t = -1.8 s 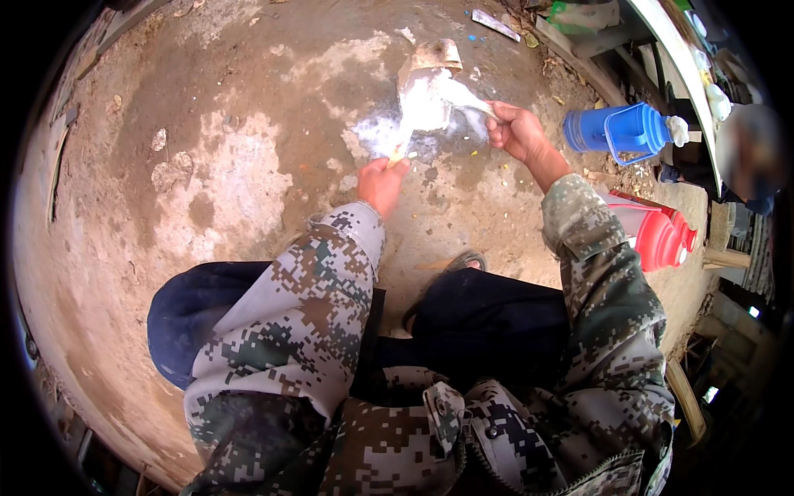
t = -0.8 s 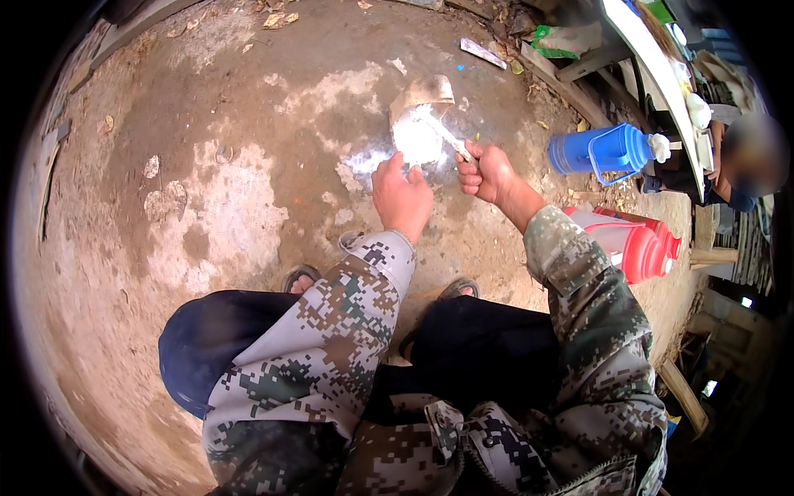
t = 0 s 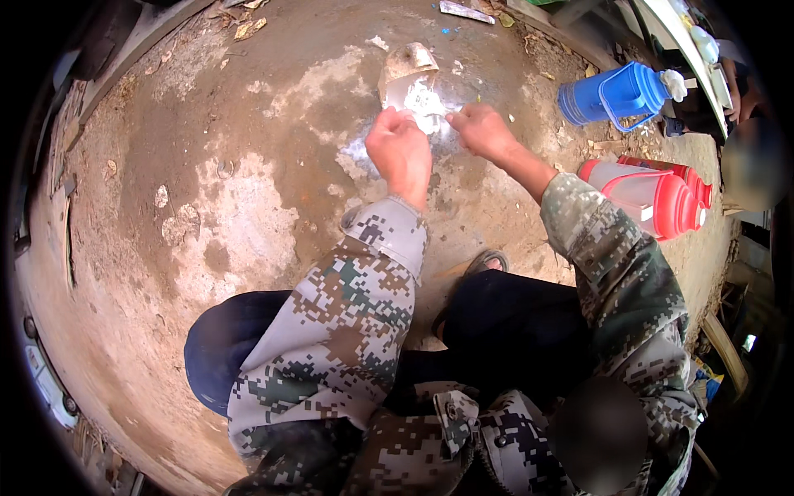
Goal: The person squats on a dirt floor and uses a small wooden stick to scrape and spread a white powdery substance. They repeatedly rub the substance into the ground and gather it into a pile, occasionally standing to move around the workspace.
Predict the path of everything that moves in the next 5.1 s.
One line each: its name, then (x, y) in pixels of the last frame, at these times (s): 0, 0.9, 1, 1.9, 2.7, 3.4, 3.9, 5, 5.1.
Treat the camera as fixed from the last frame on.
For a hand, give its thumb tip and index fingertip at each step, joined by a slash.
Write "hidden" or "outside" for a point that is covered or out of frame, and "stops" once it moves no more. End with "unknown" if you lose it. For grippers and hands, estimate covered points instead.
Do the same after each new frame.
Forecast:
cut plastic jug scoop: (411, 82) (403, 104) (404, 103) (396, 116) (401, 120) (402, 121) (410, 124) (400, 120) (399, 121)
long flat wooden stick: (444, 112) (407, 87) (412, 96) hidden (437, 116) (435, 139) (457, 136) (467, 140) (467, 141)
left hand: (411, 114)/(394, 108) (392, 84)/(405, 65) (395, 82)/(406, 63) (395, 100)/(395, 78) (390, 103)/(390, 78) (391, 107)/(394, 78) (403, 100)/(410, 77) (409, 139)/(417, 113) (404, 134)/(411, 110)
right hand: (450, 114)/(460, 129) (418, 115)/(412, 111) (415, 126)/(409, 123) (420, 146)/(416, 142) (446, 122)/(447, 118) (455, 160)/(454, 154) (475, 140)/(473, 133) (483, 148)/(480, 138) (485, 147)/(482, 138)

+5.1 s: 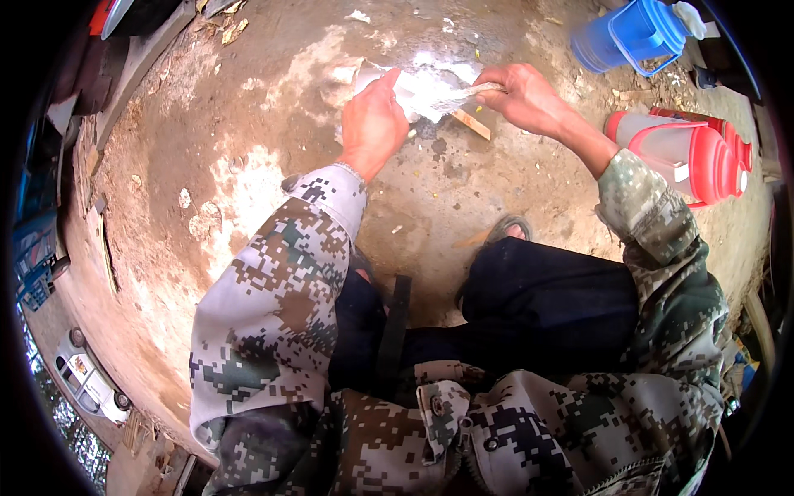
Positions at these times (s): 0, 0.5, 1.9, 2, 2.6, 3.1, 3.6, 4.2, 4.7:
long flat wooden stick: (462, 93) (473, 87) (456, 78) (465, 79) (433, 68) (468, 83) (488, 33) (498, 33) (498, 33)
short wooden-handled spatula: (465, 119) (465, 119) (420, 139) (426, 136) (413, 129) (417, 127) (435, 117) (424, 85) (413, 81)
left hand: (393, 97)/(397, 72) (387, 91)/(372, 76) (429, 151)/(442, 156) (436, 149)/(449, 153) (424, 144)/(433, 146) (424, 141)/(437, 145) (436, 123)/(450, 124) (367, 63)/(354, 49) (388, 48)/(384, 59)
right hand: (481, 95)/(479, 87) (498, 84)/(496, 93) (505, 107)/(503, 98) (513, 105)/(510, 98) (469, 81)/(468, 81) (497, 83)/(494, 80) (502, 86)/(510, 67) (442, 85)/(451, 88) (402, 87)/(403, 85)

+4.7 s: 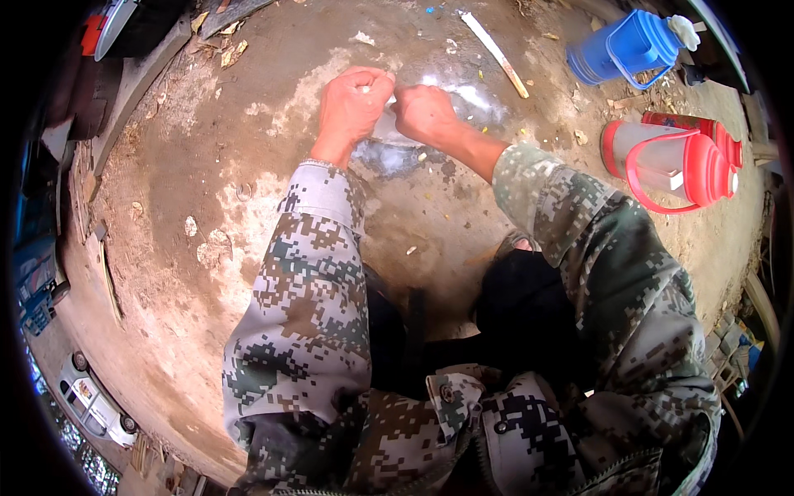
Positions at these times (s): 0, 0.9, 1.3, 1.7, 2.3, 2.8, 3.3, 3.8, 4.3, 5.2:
cut plastic jug scoop: (390, 119) (384, 118) (403, 112) (403, 120) (397, 119) (405, 126) (418, 112) (372, 86) (57, 371) outside
short wooden-handled spatula: (412, 106) (392, 101) (412, 93) (411, 97) (409, 102) (408, 107) hidden hidden hidden hidden
left hand: (390, 78)/(386, 88) (393, 70)/(386, 86) (403, 71)/(398, 82) (399, 77)/(389, 95) (399, 79)/(388, 90) (406, 122)/(387, 104) (405, 106)/(393, 99) (299, 100)/(281, 101) unknown
right hand: (402, 113)/(403, 111) (407, 126)/(405, 125) (425, 114)/(424, 112) (427, 136)/(425, 136) (430, 122)/(430, 120) (435, 123)/(437, 119) (443, 133)/(433, 119) (611, 213)/(580, 119) unknown

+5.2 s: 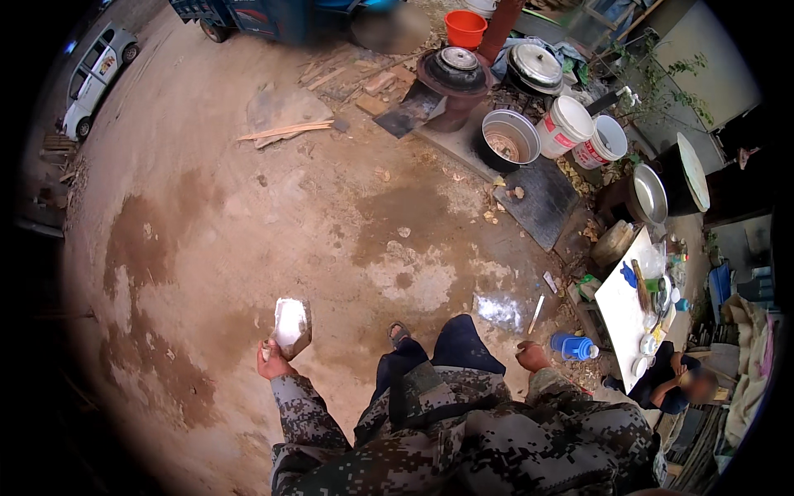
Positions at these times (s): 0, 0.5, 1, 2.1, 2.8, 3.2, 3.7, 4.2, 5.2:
cut plastic jug scoop: (290, 326) (231, 274) (241, 156) (389, 18) (430, 18) (438, 9) (438, 0) outside (385, 3)
short wooden-handled spatula: hidden hidden hidden (392, 15) (420, 16) (422, 14) (427, 13) (437, 5) (385, 4)
left hand: (271, 340)/(262, 339) (205, 285)/(207, 290) (222, 158)/(216, 162) (382, 13)/(378, 13) (414, 15)/(418, 21) (419, 9)/(426, 13) (420, 4)/(429, 5) outside/(416, 5) outside
right hand: (517, 354)/(518, 346) (456, 270)/(455, 266) (420, 183)/(422, 182) (395, 15)/(398, 18) (426, 11)/(424, 14) (427, 8)/(426, 12) (430, 7)/(430, 11) (440, 3)/(437, 5) (395, 73)/(397, 77)

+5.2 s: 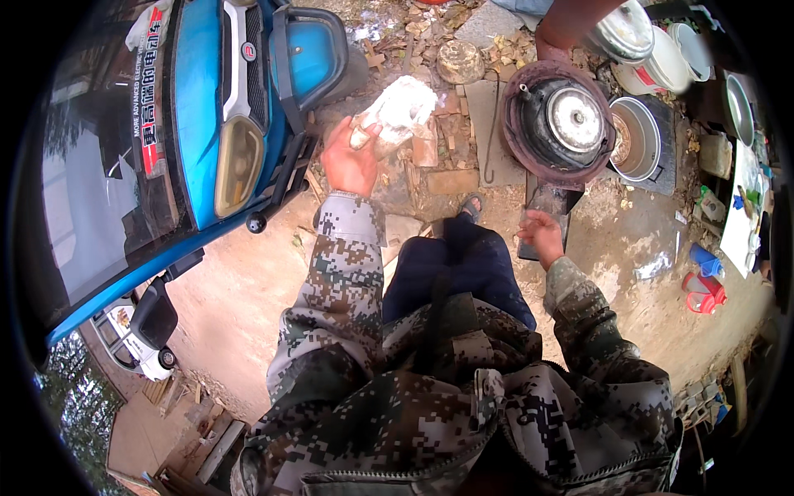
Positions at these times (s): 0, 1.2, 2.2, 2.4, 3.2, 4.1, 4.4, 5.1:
cut plastic jug scoop: (397, 114) (475, 261) (582, 220) (587, 224) (628, 245) (637, 219) (638, 225) (638, 214)
long-handled dark metal ladle: hidden hidden (705, 49) (705, 49) (705, 49) (723, 66) hidden hidden
left hand: (377, 127)/(350, 119) (458, 268)/(446, 265) (574, 234)/(560, 233) (585, 236)/(571, 240) (634, 265)/(623, 280) (643, 243)/(628, 250) (643, 248)/(630, 256) (639, 242)/(628, 240)
right hand: (530, 223)/(527, 213) (539, 373)/(542, 370) (708, 225)/(706, 221) (723, 156)/(720, 152) (707, 73)/(707, 79) (727, 97)/(727, 101) (728, 121)/(728, 122) (756, 161)/(757, 162)

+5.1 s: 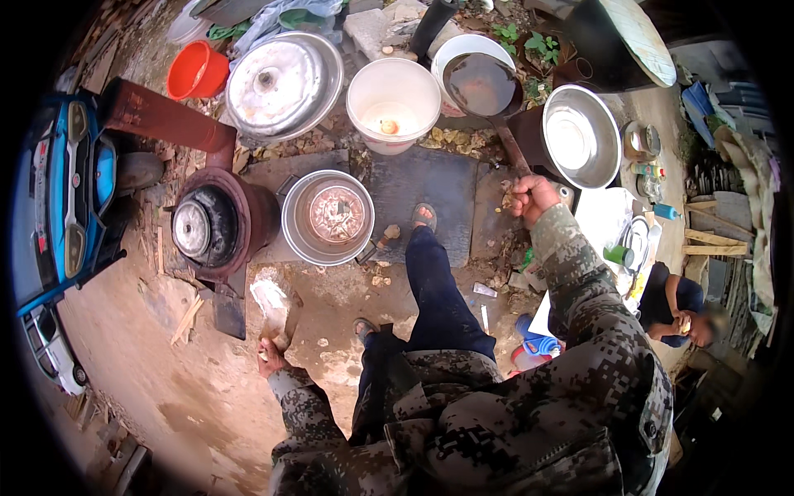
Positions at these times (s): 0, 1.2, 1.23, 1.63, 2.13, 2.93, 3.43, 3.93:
cut plastic jug scoop: (275, 309) (294, 333) (295, 332) (305, 328) (307, 330) (296, 340) (291, 339) (269, 351)
long-handled dark metal ladle: (483, 87) (285, 375) (285, 374) (285, 369) (295, 316) (447, 95) (434, 115) (434, 115)
left hand: (262, 337)/(264, 334) (301, 341)/(295, 343) (302, 340)/(296, 342) (311, 336)/(304, 336) (311, 346)/(298, 343) (288, 356)/(282, 358) (282, 358)/(271, 355) (265, 364)/(258, 361)
right hand: (521, 186)/(524, 188) (382, 388)/(383, 386) (381, 386)/(382, 384) (381, 385)/(380, 381) (433, 365)/(437, 365) (459, 120)/(462, 127) (462, 324)/(459, 324) (426, 434)/(428, 430)

